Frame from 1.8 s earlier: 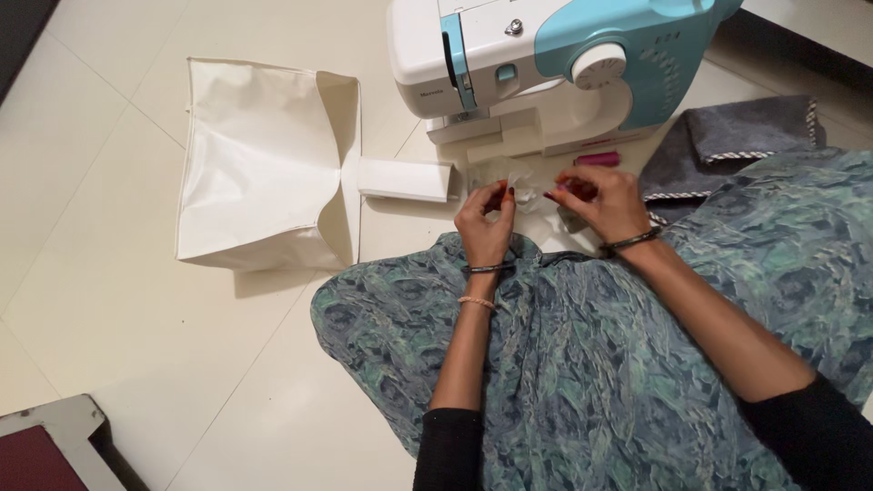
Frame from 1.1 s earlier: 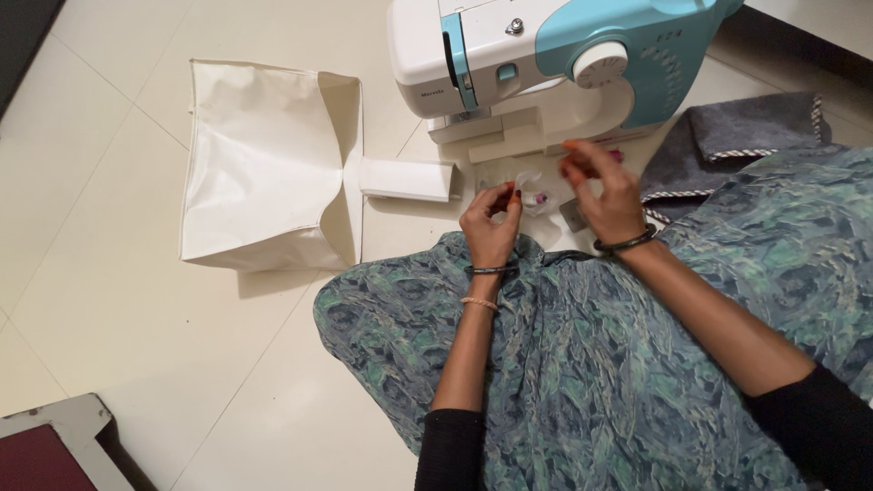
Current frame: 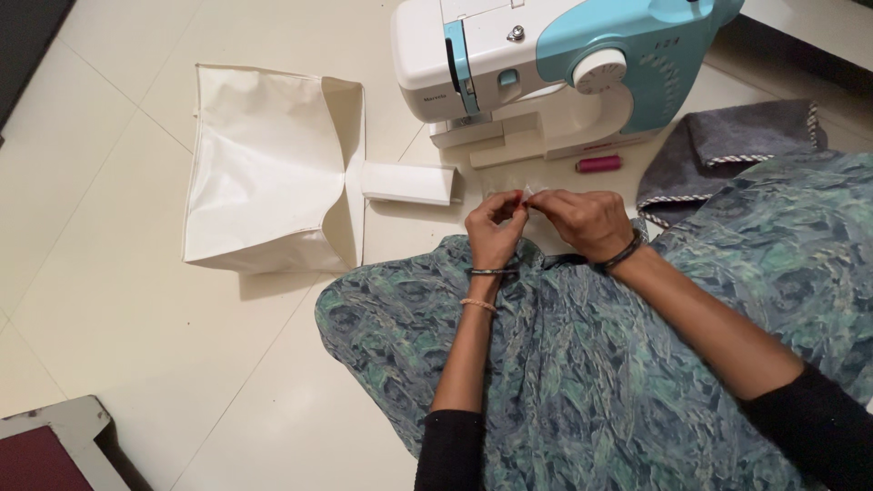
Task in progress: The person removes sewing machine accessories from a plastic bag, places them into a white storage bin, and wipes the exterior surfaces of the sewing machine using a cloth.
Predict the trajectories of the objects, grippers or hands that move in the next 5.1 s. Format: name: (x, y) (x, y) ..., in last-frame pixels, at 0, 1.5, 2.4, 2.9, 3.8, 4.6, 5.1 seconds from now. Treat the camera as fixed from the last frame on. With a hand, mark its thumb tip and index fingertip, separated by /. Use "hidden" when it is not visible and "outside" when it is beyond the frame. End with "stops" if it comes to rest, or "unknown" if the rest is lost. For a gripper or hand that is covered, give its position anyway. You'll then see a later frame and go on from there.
pink thread spool: (597, 164) (597, 164) (597, 164) (597, 164) (568, 163) (532, 198) hidden
small grey needle packet: hidden (575, 156) (543, 195) hidden hidden hidden hidden
left hand: (523, 205)/(519, 192) (520, 197)/(517, 190) (534, 207)/(526, 197) (544, 214)/(542, 206) (522, 200)/(519, 189) (524, 203)/(524, 196) (506, 197)/(509, 187)
right hand: (546, 208)/(536, 198) (587, 157)/(588, 139) (562, 197)/(554, 147) (555, 205)/(553, 157) (583, 158)/(584, 141) (546, 203)/(539, 187) (541, 205)/(536, 158)

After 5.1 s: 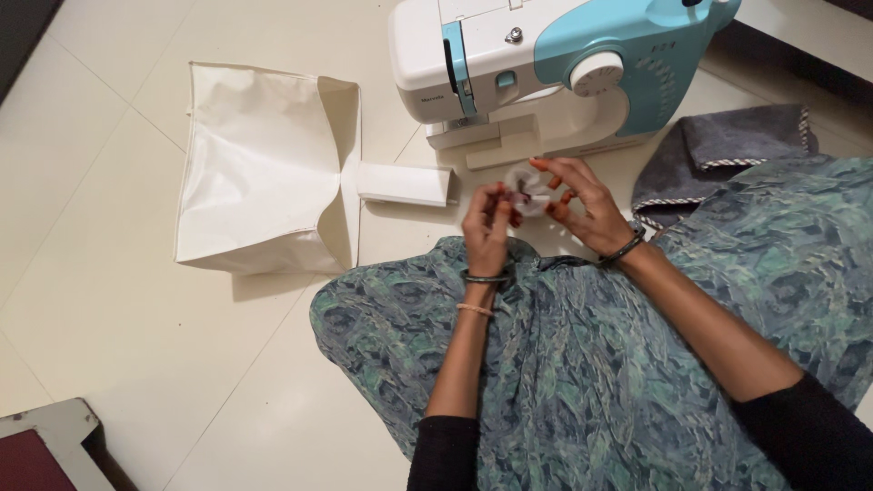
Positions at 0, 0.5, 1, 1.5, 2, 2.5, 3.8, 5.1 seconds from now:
clear plastic accessory bag: (527, 191) (542, 177) (519, 198) (508, 197) (519, 228) (527, 217) (516, 236) (517, 229)
left hand: (505, 200)/(507, 190) (478, 198)/(479, 198) (504, 255)/(506, 265) (516, 220)/(478, 187) (514, 219)/(502, 207) (502, 214)/(497, 201) (487, 212)/(481, 208) (470, 212)/(491, 206)
right hand: (540, 208)/(535, 161) (559, 174)/(562, 157) (536, 189)/(531, 176) (538, 190)/(527, 185) (525, 213)/(526, 190) (539, 190)/(528, 191) (531, 199)/(532, 193) (538, 218)/(526, 214)

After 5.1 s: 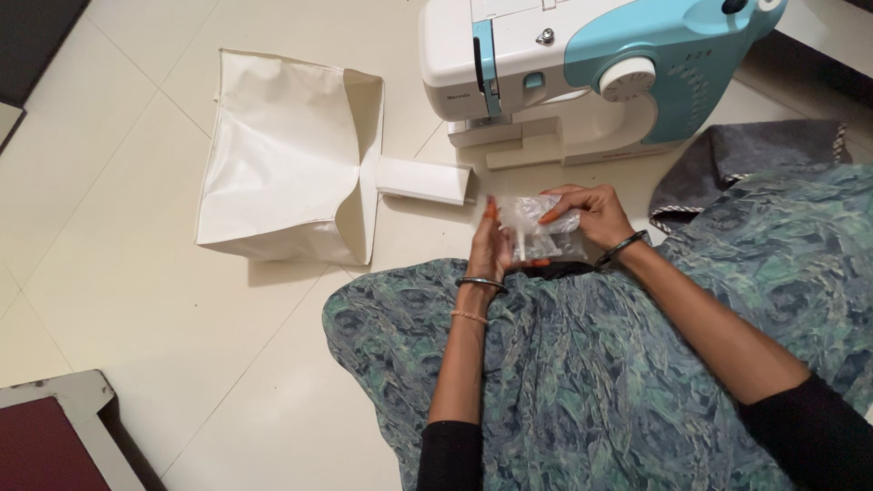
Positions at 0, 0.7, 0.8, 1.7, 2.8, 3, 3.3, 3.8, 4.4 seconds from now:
clear plastic accessory bag: (537, 229) (530, 221) (531, 224) (501, 223) (514, 213) (513, 208) (510, 208) (530, 205) (525, 224)
left hand: (491, 209)/(513, 204) (511, 227)/(502, 191) (517, 219)/(512, 189) (519, 228)/(503, 196) (464, 202)/(497, 178) (470, 197)/(496, 170) (473, 198)/(500, 168) (515, 214)/(508, 181) (492, 201)/(507, 198)
right hand: (559, 218)/(547, 214) (555, 213)/(534, 188) (552, 211)/(529, 197) (543, 242)/(522, 219) (561, 196)/(555, 185) (564, 190)/(563, 180) (556, 198)/(565, 181) (572, 181)/(576, 174) (566, 205)/(536, 199)

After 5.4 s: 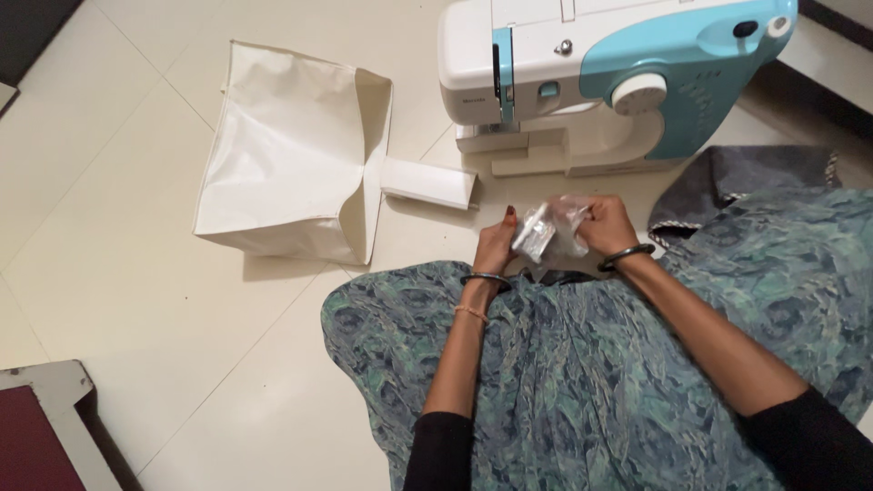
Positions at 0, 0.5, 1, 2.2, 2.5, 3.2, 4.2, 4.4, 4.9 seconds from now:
clear plastic accessory bag: (548, 229) (539, 239) (540, 242) (515, 239) (518, 227) (538, 205) (545, 201) (545, 241) (540, 244)
left hand: (509, 211)/(529, 230) (504, 209)/(526, 225) (497, 207)/(523, 216) (506, 221)/(497, 207) (499, 221)/(488, 203) (481, 209)/(503, 192) (515, 218)/(503, 218) (531, 238)/(519, 205) (511, 221)/(520, 207)
right hand: (576, 223)/(558, 203) (563, 236)/(539, 214) (541, 245)/(524, 225) (545, 255)/(539, 257) (566, 210)/(550, 205) (532, 202)/(534, 193) (556, 205)/(550, 195) (556, 224)/(542, 216) (569, 232)/(533, 217)

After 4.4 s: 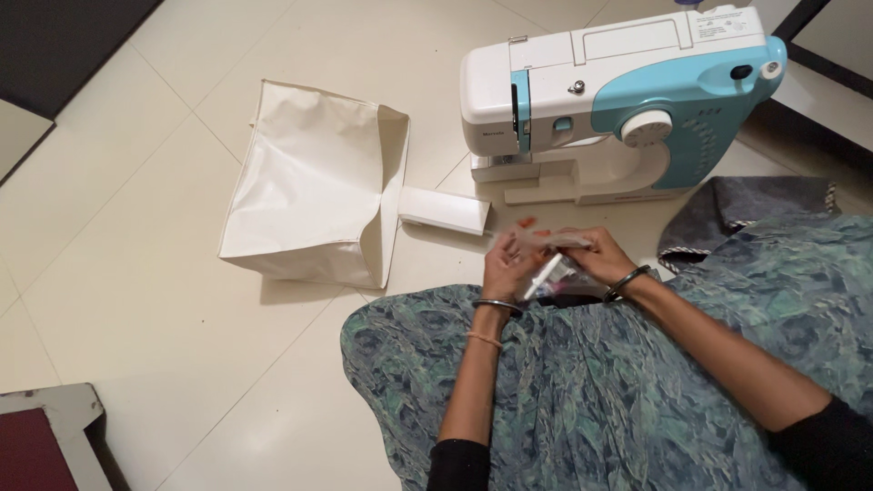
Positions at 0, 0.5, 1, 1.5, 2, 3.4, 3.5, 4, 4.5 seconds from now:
clear plastic accessory bag: (554, 266) (549, 268) (546, 262) (548, 265) (548, 270) (537, 254) (537, 252) stops
left hand: (541, 262)/(529, 230) (521, 245)/(528, 232) (531, 252)/(524, 233) (524, 249)/(523, 247) (532, 256)/(534, 240) (519, 248)/(522, 234) (515, 248)/(525, 233) (521, 246)/(517, 231) (513, 232)/(512, 224)
right hand: (563, 250)/(550, 242) (577, 257)/(543, 242) (571, 247)/(546, 224) (547, 260)/(537, 237) (566, 243)/(548, 239) (556, 242)/(546, 234) (559, 237)/(550, 234) (536, 270)/(528, 227) (543, 259)/(538, 231)

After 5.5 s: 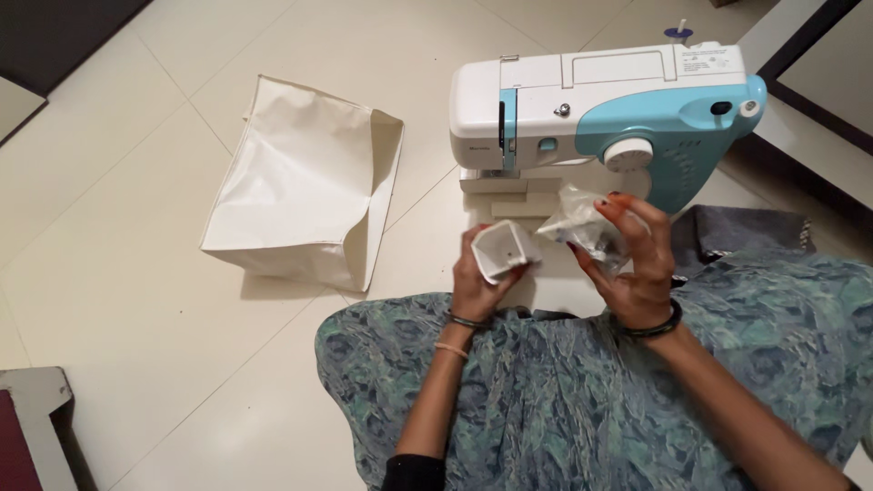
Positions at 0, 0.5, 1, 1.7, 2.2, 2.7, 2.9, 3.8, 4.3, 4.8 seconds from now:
clear plastic accessory bag: (584, 228) (531, 254) (529, 272) (529, 280) (518, 262) (529, 262) (521, 264) (503, 253) (521, 259) (516, 258)
white plastic accessory box: (502, 251) (513, 260) (515, 255) (517, 258) (508, 254) (514, 264) (510, 265) (493, 256) (507, 258) (513, 250)
left hand: (530, 264)/(494, 225) (524, 274)/(508, 231) (515, 270)/(510, 231) (519, 272)/(512, 235) (520, 267)/(497, 225) (537, 272)/(514, 222) (535, 268)/(510, 226) (530, 262)/(484, 225) (532, 275)/(500, 223) (535, 270)/(513, 230)
right hand: (578, 247)/(604, 208) (524, 277)/(539, 238) (513, 302)/(525, 246) (514, 311)/(522, 252) (505, 301)/(510, 235) (544, 284)/(520, 238) (532, 284)/(518, 236) (515, 273)/(514, 252) (546, 268)/(545, 237) (517, 278)/(512, 250)

